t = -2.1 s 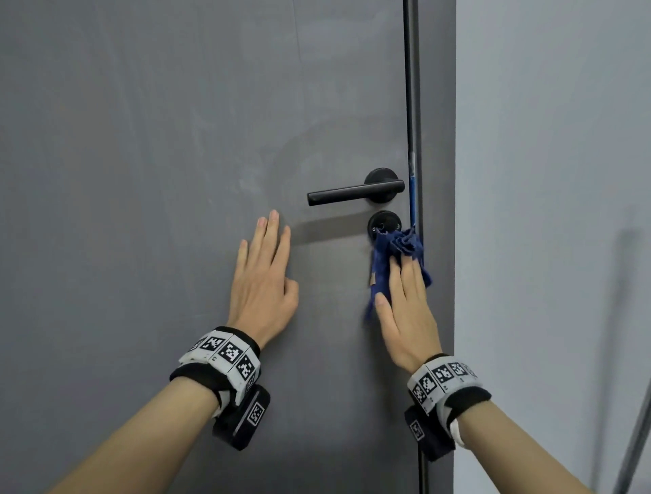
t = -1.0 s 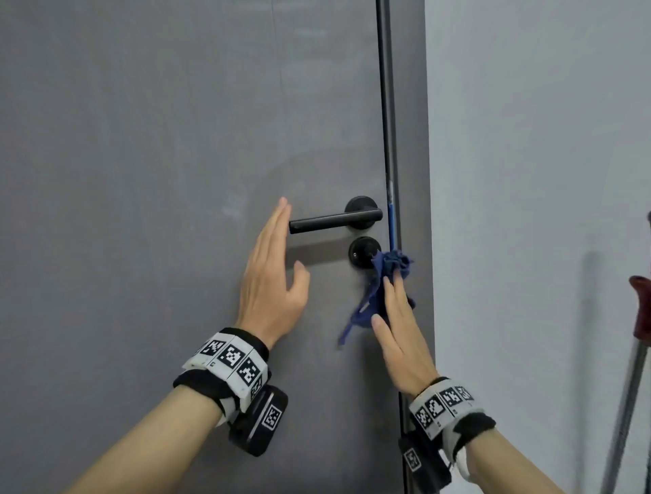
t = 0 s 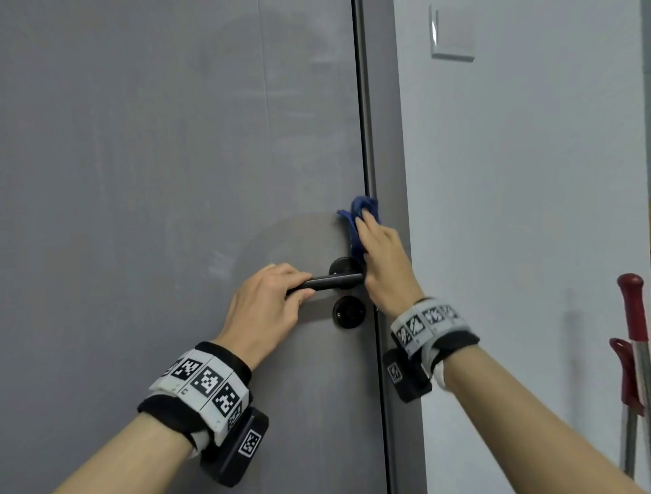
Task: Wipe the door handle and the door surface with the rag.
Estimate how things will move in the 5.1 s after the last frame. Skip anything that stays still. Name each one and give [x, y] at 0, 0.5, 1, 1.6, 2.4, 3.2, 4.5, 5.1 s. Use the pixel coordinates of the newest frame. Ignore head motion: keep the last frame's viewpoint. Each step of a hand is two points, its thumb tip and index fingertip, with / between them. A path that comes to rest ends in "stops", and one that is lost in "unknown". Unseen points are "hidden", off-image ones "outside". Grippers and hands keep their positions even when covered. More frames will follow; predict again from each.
blue rag: [359, 219] [371, 306] [337, 354] [326, 302] [356, 305] [268, 330] [233, 312] [276, 317]
left hand: [310, 288]/[315, 276] [308, 288]/[314, 278] [309, 289]/[314, 278] [246, 298]/[249, 265] [249, 309]/[248, 264] [182, 332]/[199, 323] [153, 317]/[151, 267] [187, 326]/[187, 275]
right hand: [375, 265]/[360, 220] [370, 345]/[366, 310] [339, 385]/[336, 356] [352, 321]/[336, 303] [364, 312]/[351, 297] [286, 330]/[277, 318] [203, 379]/[235, 332] [266, 369]/[274, 329]

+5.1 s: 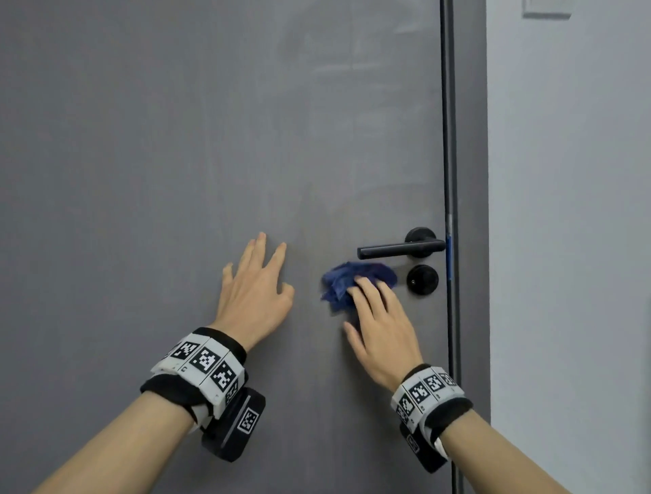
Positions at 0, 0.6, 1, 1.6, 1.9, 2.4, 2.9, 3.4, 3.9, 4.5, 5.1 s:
blue rag: [356, 281] [455, 292] [458, 254] [471, 213] [418, 216] [406, 225] [376, 162] [332, 102] outside [264, 245] [300, 229]
left hand: [285, 283]/[282, 239] [404, 249]/[402, 248] [405, 250]/[403, 243] [399, 242]/[396, 240] [374, 243]/[375, 245] [371, 238]/[369, 247] [262, 178]/[266, 185] [251, 114]/[266, 120] [206, 52]/[220, 24] [205, 162]/[226, 116] [213, 169]/[234, 122]
right hand: [348, 326]/[353, 292] [470, 308]/[460, 297] [470, 262]/[461, 255] [483, 220]/[474, 206] [424, 216]/[422, 221] [413, 226]/[413, 230] [384, 173]/[384, 160] [345, 106]/[337, 93] outside [259, 252]/[267, 259] [285, 230]/[300, 247]

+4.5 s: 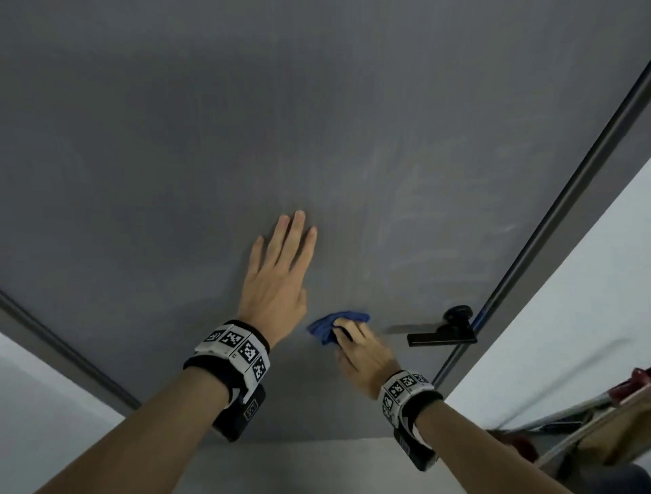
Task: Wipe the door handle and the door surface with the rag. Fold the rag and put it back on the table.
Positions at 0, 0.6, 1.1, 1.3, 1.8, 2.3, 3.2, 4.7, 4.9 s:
blue rag: [336, 325] [367, 321] [518, 191] [472, 292] [498, 241] [475, 332] outside hidden hidden
left hand: [293, 286]/[308, 229] [302, 295]/[316, 235] [393, 199]/[427, 119] [411, 218]/[448, 148] [407, 226]/[442, 162] [405, 295]/[425, 258] outside unknown
right hand: [337, 350]/[336, 332] [359, 340]/[364, 329] [524, 210]/[527, 179] [478, 298]/[472, 286] [501, 256]/[505, 243] [488, 331]/[485, 312] outside unknown

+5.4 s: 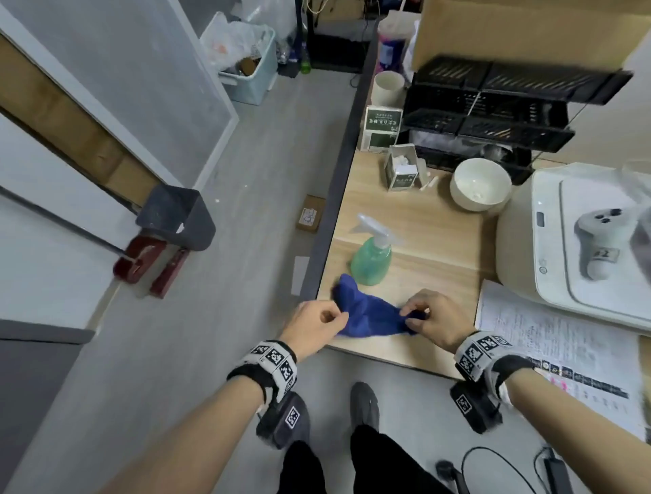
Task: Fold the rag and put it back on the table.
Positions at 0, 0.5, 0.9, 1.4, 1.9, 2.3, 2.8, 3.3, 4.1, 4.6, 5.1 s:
blue rag: [370, 312] [375, 323] [371, 313] [388, 322] [361, 320] [361, 321] [362, 312] [363, 328] [358, 288] [364, 242] [368, 229]
green spray bottle: [372, 256] [372, 256] [372, 256] [372, 256] [372, 256] [372, 256] [372, 256] [372, 256] [378, 226] [373, 188] [373, 188]
left hand: [343, 313]/[333, 326] [344, 317]/[334, 313] [325, 307]/[314, 302] [338, 325]/[344, 312] [334, 316]/[335, 307] [333, 309]/[330, 293] [336, 300]/[340, 295] [325, 314]/[339, 317] [341, 271]/[341, 267] [345, 229]/[346, 226] [346, 215]/[344, 213]
right hand: [411, 326]/[403, 321] [411, 325]/[424, 318] [428, 310]/[435, 306] [441, 310]/[446, 296] [384, 296]/[381, 289] [386, 311]/[394, 313] [392, 295]/[393, 292] [395, 326]/[390, 321] [371, 233]/[383, 212] [380, 230]/[392, 223] [396, 229]/[397, 225]

